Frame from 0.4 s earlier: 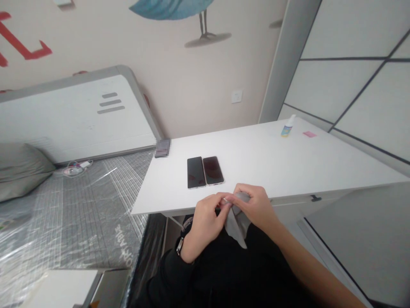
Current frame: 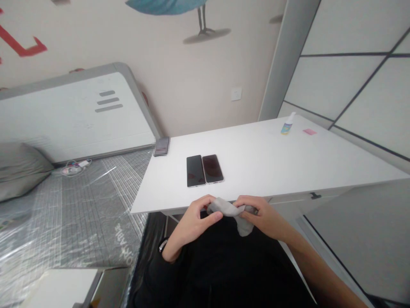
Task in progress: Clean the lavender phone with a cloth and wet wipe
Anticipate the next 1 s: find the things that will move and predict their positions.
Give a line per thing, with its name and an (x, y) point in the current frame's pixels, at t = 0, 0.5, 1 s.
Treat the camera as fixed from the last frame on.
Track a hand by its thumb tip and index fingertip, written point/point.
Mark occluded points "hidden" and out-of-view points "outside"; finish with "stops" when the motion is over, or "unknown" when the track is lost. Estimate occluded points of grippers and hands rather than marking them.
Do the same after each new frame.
gray cleaning cloth: (233, 212) (240, 159) (242, 167)
left hand: (225, 210)/(222, 210) (223, 143)/(222, 145) (239, 193)/(237, 191)
right hand: (234, 210)/(231, 215) (256, 144)/(255, 143) (268, 181)/(261, 185)

